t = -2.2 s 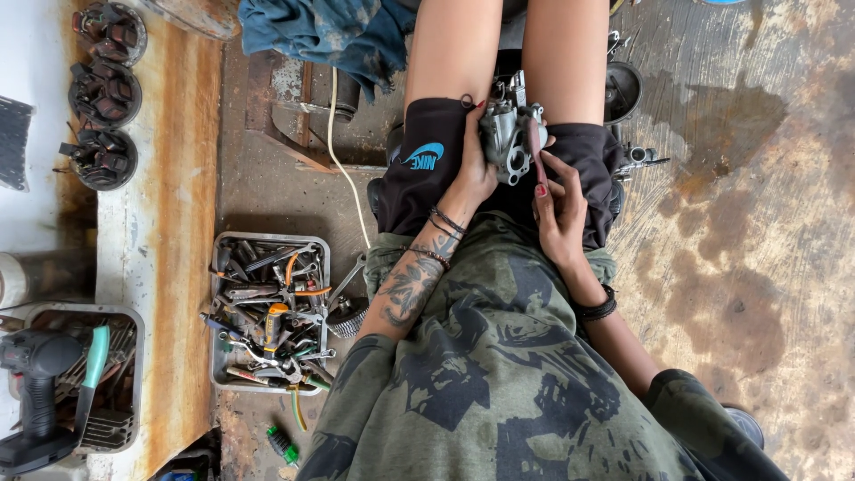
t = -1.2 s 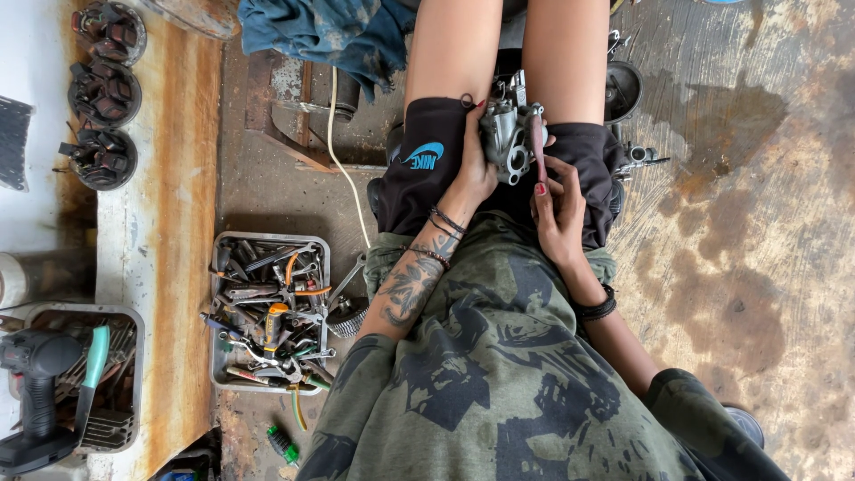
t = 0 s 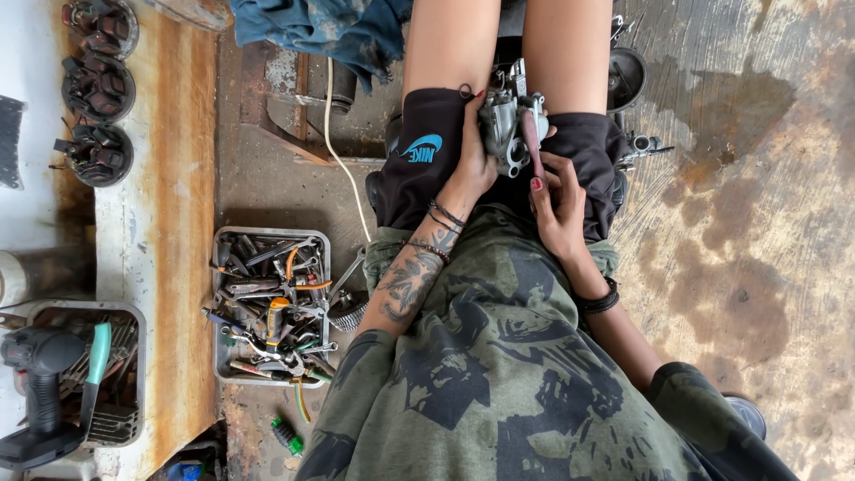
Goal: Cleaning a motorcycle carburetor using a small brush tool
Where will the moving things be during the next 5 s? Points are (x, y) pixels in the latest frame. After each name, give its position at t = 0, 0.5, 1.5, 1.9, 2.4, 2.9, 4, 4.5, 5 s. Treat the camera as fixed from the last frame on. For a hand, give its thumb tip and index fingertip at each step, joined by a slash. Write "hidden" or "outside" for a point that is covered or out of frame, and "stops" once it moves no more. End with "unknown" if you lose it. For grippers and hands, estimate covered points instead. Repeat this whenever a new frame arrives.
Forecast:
left hand: (498, 81)/(519, 91) (484, 96)/(533, 100) (486, 96)/(529, 98) (484, 94)/(519, 95) (484, 94)/(521, 95) (488, 95)/(537, 99) (501, 82)/(524, 92) (497, 83)/(519, 91) (504, 84)/(528, 95)
right hand: (539, 178)/(535, 156) (540, 176)/(540, 153) (540, 178)/(542, 146) (539, 178)/(541, 146) (535, 181)/(537, 148) (535, 181)/(538, 147) (536, 183)/(536, 146) (541, 180)/(545, 141) (533, 181)/(534, 146)

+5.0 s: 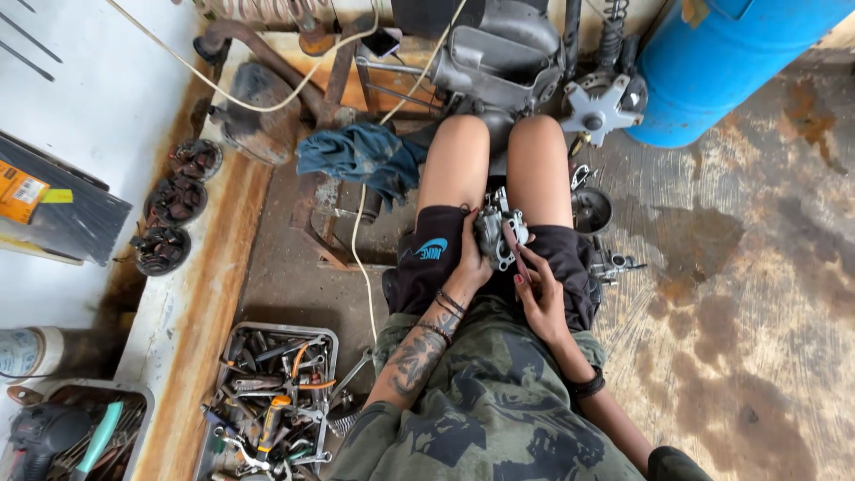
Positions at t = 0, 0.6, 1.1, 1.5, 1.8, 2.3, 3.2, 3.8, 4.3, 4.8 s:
silver metal carburetor: (497, 232) (497, 230) (497, 229) (497, 230) (497, 231) (498, 231) (497, 231) (497, 227) (494, 211) (490, 171)
pink toothbrush: (517, 254) (521, 249) (519, 251) (517, 251) (519, 250) (518, 250) (513, 253) (525, 244) (509, 233) (523, 198)
left hand: (493, 202)/(512, 210) (493, 201)/(512, 210) (486, 202)/(502, 211) (489, 201)/(506, 212) (491, 201)/(508, 212) (492, 202)/(510, 212) (491, 198)/(509, 214) (487, 198)/(508, 205) (471, 186)/(500, 194) (466, 141)/(488, 148)
right hand: (519, 273)/(518, 246) (529, 271)/(525, 243) (528, 271)/(523, 244) (526, 271)/(518, 247) (529, 271)/(522, 246) (528, 271)/(519, 248) (522, 273)/(512, 249) (533, 264)/(523, 241) (520, 249)/(508, 225) (526, 220)/(529, 194)

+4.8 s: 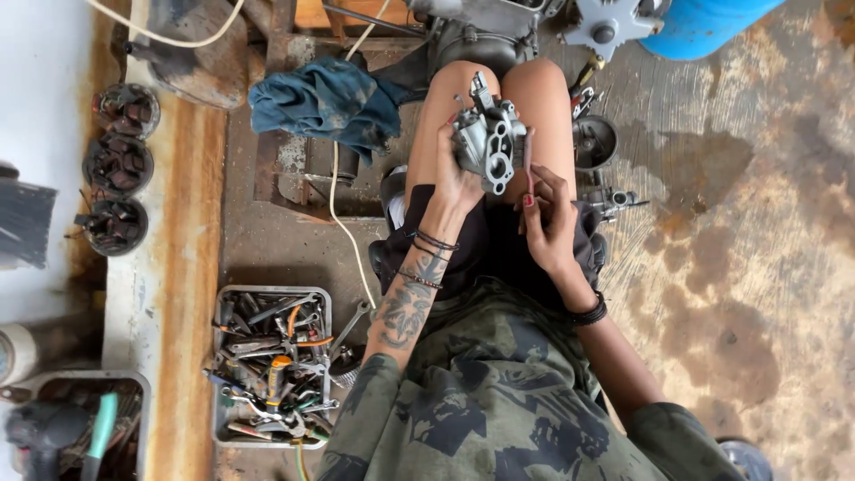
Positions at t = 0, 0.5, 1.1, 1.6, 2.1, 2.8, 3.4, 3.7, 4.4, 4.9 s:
silver metal carburetor: (488, 139) (514, 161) (518, 153) (514, 153) (518, 159) stops
pink toothbrush: (528, 171) (545, 184) (537, 201) (543, 198) (544, 191) (552, 180) (547, 190) (553, 177) stops
left hand: (457, 102)/(485, 107) (505, 138)/(508, 111) (496, 143)/(509, 112) (503, 153)/(505, 115) (511, 157)/(513, 113) (518, 148)/(517, 105) (526, 154)/(521, 108) stops
right hand: (531, 197)/(535, 166) (543, 202)/(552, 179) (536, 216)/(547, 196) (541, 216)/(552, 193) (546, 213)/(551, 189) (551, 207)/(557, 173) (546, 213)/(557, 185) (551, 202)/(561, 173) (552, 201)/(556, 178) (552, 208)/(562, 180)

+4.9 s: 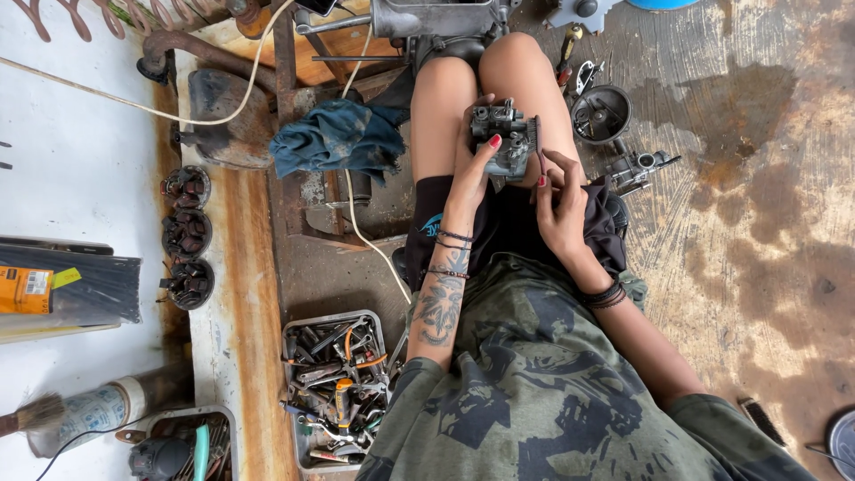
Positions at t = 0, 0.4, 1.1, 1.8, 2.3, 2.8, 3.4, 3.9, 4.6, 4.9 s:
left hand: (506, 135)/(491, 95) (505, 136)/(491, 95) (507, 136)/(493, 94) (507, 137)/(493, 94) (508, 137)/(492, 94) (507, 137)/(493, 95) (507, 138)/(493, 94) (509, 137)/(493, 94) (479, 132)/(488, 93) (478, 133)/(488, 95)

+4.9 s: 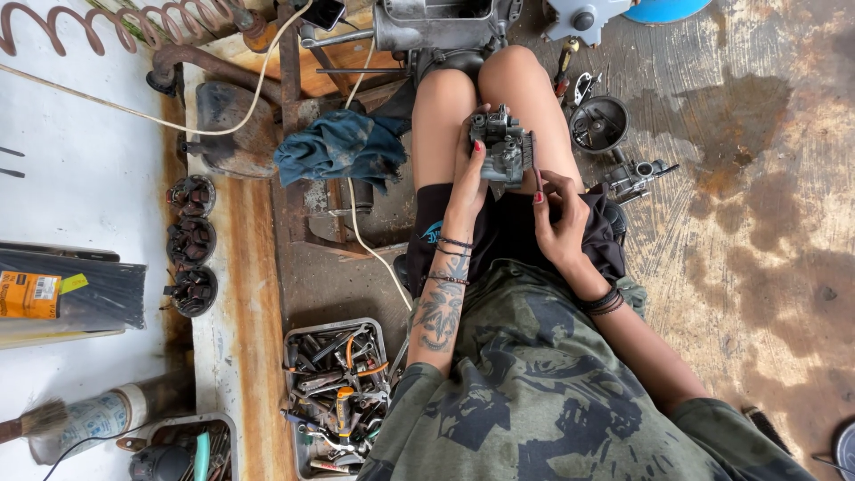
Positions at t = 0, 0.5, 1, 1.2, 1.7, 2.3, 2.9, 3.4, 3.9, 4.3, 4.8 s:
silver metal carburetor: (500, 148) (494, 158) (494, 175) (496, 179) (497, 182) stops
pink toothbrush: (536, 167) (524, 172) (520, 199) (519, 187) (526, 191) (521, 193) (518, 201) (521, 194) stops
left hand: (477, 141)/(486, 104) (460, 127)/(496, 127) (451, 149)/(494, 138) (464, 151)/(491, 143) (470, 162)/(490, 152) stops
right hand: (542, 190)/(542, 168) (529, 194)/(531, 183) (527, 214)/(528, 203) (528, 207)/(527, 193) (536, 211)/(527, 185) (541, 209)/(540, 196) (539, 215)/(528, 206) (544, 210)/(532, 199) stops

